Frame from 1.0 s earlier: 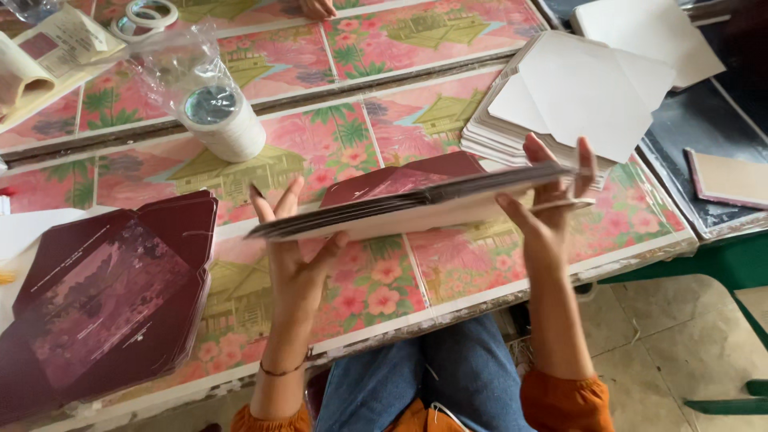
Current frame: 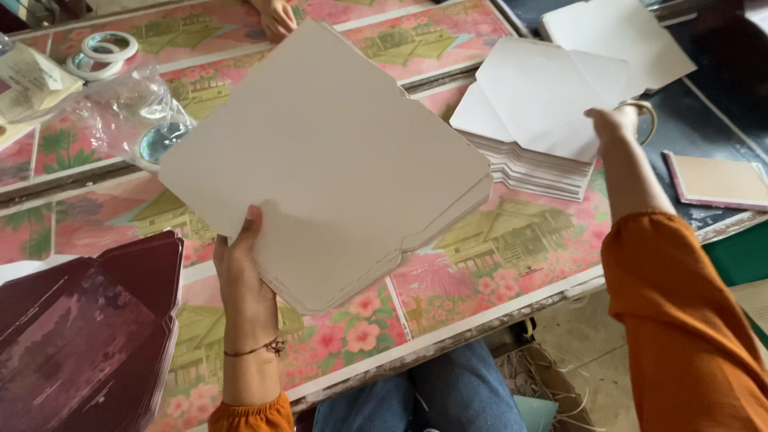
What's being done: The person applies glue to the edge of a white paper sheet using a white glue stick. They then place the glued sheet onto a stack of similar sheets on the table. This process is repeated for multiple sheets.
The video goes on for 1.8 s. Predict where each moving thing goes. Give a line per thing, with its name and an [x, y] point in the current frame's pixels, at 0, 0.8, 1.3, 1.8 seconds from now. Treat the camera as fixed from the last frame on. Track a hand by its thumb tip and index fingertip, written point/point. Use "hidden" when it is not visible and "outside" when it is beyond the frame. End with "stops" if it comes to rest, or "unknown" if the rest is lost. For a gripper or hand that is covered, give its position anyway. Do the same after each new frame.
stack of white and maroon envelope sheets: [326, 168] [325, 231] [534, 75] [517, 102]
thick stack of white envelope sheets: [540, 110] [577, 131] [614, 182] [671, 263]
thin tape roll: [638, 122] [675, 156] hidden hidden
left hand: [255, 208]/[249, 198] [269, 242]/[236, 227] [429, 81]/[400, 70] [473, 201]/[427, 121]
right hand: [583, 110]/[619, 108] [639, 163]/[697, 128] unknown

